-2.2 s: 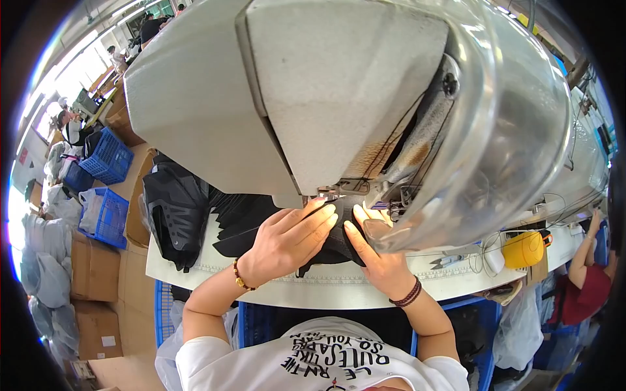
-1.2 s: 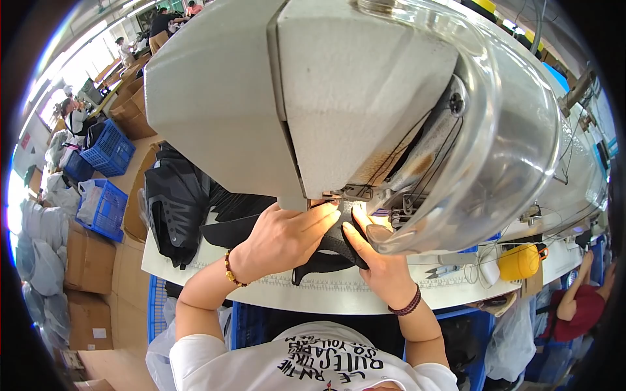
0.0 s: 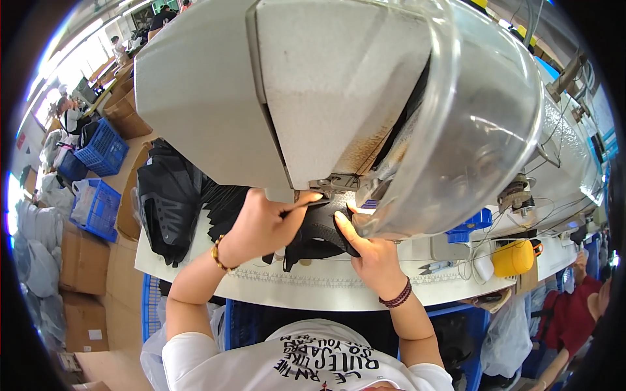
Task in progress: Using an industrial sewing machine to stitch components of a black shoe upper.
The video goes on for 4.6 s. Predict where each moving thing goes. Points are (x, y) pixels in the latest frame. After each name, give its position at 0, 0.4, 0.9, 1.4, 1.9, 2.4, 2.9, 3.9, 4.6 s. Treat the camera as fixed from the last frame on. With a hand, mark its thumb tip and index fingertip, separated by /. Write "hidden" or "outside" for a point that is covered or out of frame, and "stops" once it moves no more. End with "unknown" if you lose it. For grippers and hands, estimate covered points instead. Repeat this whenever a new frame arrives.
black shoe upper: (319, 231) (324, 235) (330, 232) (339, 226) (348, 222) (334, 221) (336, 216) stops
left hand: (297, 212)/(314, 200) (295, 226)/(315, 214) (302, 224)/(321, 207) (317, 224)/(328, 204) (326, 224)/(332, 204) (309, 247)/(322, 220) (315, 247)/(324, 229) (319, 259)/(332, 241) (319, 255)/(332, 237)
right hand: (358, 251)/(335, 219) (359, 248)/(337, 222) (365, 240)/(356, 222) (366, 222)/(365, 213) (370, 217)/(371, 209) (342, 249)/(346, 222) (341, 254)/(345, 241) (348, 252)/(353, 237) (347, 248)/(348, 237)

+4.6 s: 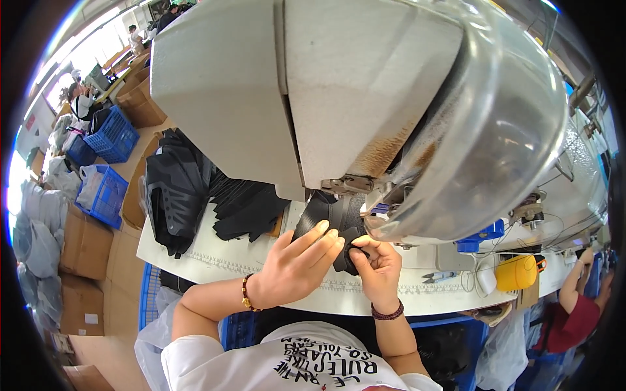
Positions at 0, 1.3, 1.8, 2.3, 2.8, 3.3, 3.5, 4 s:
black shoe upper: (342, 220) (351, 220) (343, 225) (350, 209) (345, 222) (336, 228) (333, 228) (335, 234)
left hand: (323, 259)/(338, 242) (331, 234)/(345, 216) (317, 240)/(340, 216) (333, 248)/(343, 216) (317, 234)/(339, 213) (306, 219)/(332, 210) (307, 213)/(334, 205) (314, 222)/(330, 208)
right hand: (352, 254)/(354, 242) (355, 230)/(361, 218) (347, 228)/(349, 220) (341, 238)/(333, 230) (379, 234)/(374, 218) (377, 248)/(371, 233) (371, 249)/(367, 237) (359, 246)/(357, 231)

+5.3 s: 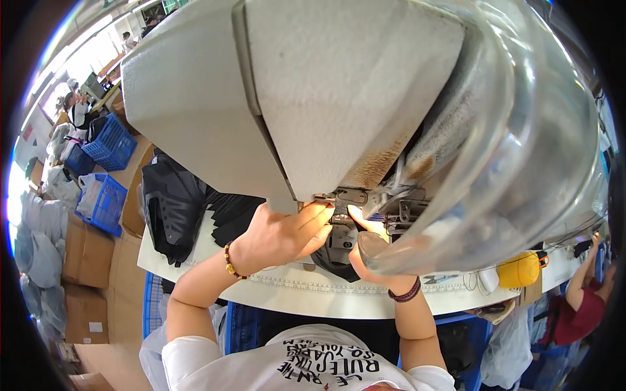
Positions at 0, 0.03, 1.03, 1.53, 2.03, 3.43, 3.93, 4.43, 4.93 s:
black shoe upper: (335, 244) (337, 245) (341, 236) (338, 235) (337, 236) (340, 250) (324, 275) (324, 270) (329, 243)
left hand: (322, 231)/(327, 214) (323, 231)/(328, 214) (313, 228)/(325, 213) (311, 228)/(326, 217) (312, 228)/(329, 216) (325, 250)/(341, 226) (313, 251)/(324, 241) (313, 246)/(337, 234) (317, 250)/(333, 234)
right hand: (347, 254)/(347, 228) (346, 254)/(345, 232) (368, 217)/(365, 201) (360, 201)/(357, 195) (358, 202)/(361, 191) (380, 248)/(379, 224) (368, 244)/(363, 225) (368, 246)/(360, 231) (363, 233)/(356, 215)

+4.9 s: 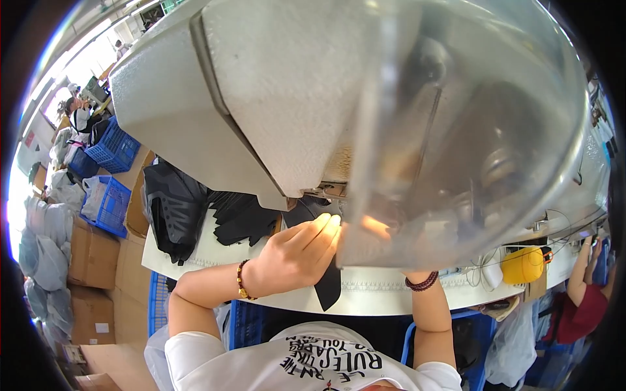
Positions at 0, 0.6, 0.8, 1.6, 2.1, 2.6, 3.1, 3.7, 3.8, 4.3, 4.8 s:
black shoe upper: (328, 239) (319, 241) (315, 238) (339, 222) (340, 218) (340, 215) (339, 214) (335, 219) (335, 219) (338, 220) (307, 224)
left hand: (315, 247)/(331, 231) (307, 234)/(328, 221) (301, 231)/(322, 220) (320, 233)/(330, 211) (312, 234)/(331, 216) (326, 242)/(331, 226) (312, 232)/(323, 215) (316, 221)/(322, 208) (318, 221)/(324, 208) (318, 226)/(325, 213) (299, 199)/(305, 189)
right hand: (362, 229)/(355, 211) (356, 227)/(356, 215) (359, 233)/(359, 230) (365, 234)/(356, 226) (346, 247)/(343, 235) (354, 227)/(355, 224) (352, 239)/(353, 217) (356, 225)/(352, 208) (354, 224)/(351, 209) (351, 229)/(350, 209) (323, 237)/(328, 216)

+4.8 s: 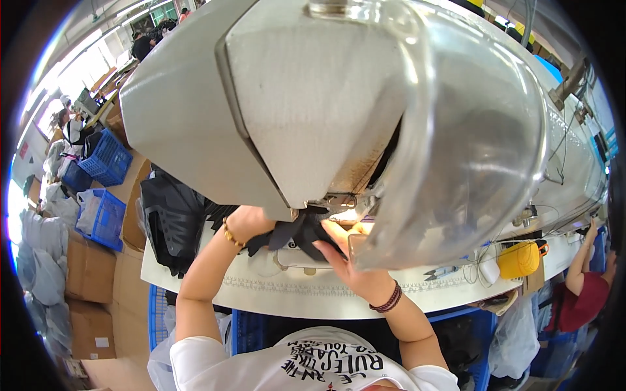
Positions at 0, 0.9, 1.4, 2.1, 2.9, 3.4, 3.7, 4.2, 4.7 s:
black shoe upper: (305, 233) (339, 246) (338, 237) (345, 235) (341, 230) (307, 224) (308, 231) (311, 221) (347, 230)
left hand: (296, 208)/(302, 198) (319, 242)/(331, 220) (305, 250)/(326, 226) (332, 260)/(336, 227) (319, 253)/(330, 226) (321, 260)/(335, 230) (354, 263)/(350, 248) (331, 257)/(334, 245) (327, 249)/(332, 227)
right hand: (321, 244)/(326, 224) (354, 242)/(356, 235) (355, 254)/(358, 227) (380, 221)/(370, 208) (361, 236)/(361, 217) (364, 237)/(361, 227) (364, 228)/(364, 215) (368, 227)/(370, 209) (367, 249)/(367, 238)

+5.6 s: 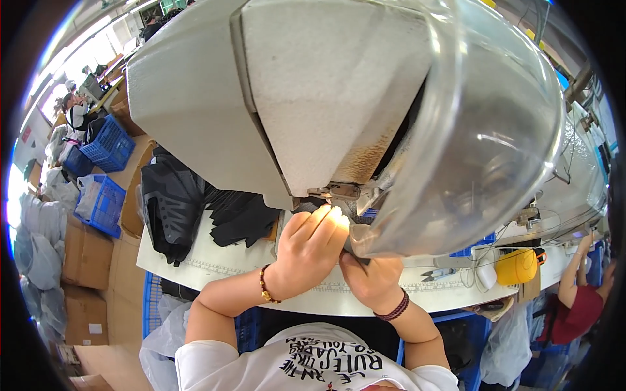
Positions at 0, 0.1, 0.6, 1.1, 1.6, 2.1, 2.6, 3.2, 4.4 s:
black shoe upper: (347, 225) (349, 230) (343, 233) (336, 237) (339, 236) (338, 236) (338, 235) (337, 235) (341, 239)
left hand: (332, 243)/(339, 223) (331, 245)/(340, 225) (325, 237)/(335, 221) (318, 237)/(331, 221) (316, 245)/(329, 222) (309, 240)/(327, 218) (306, 245)/(317, 239) (304, 245)/(319, 237) (305, 235)/(320, 225)
right hand: (346, 256)/(344, 251) (344, 260)/(339, 253) (367, 240)/(360, 227) (347, 240)/(349, 235) (346, 252)/(344, 248) (349, 255)/(349, 246) (354, 261)/(352, 255) (355, 259)/(356, 255) (359, 242)/(361, 231)

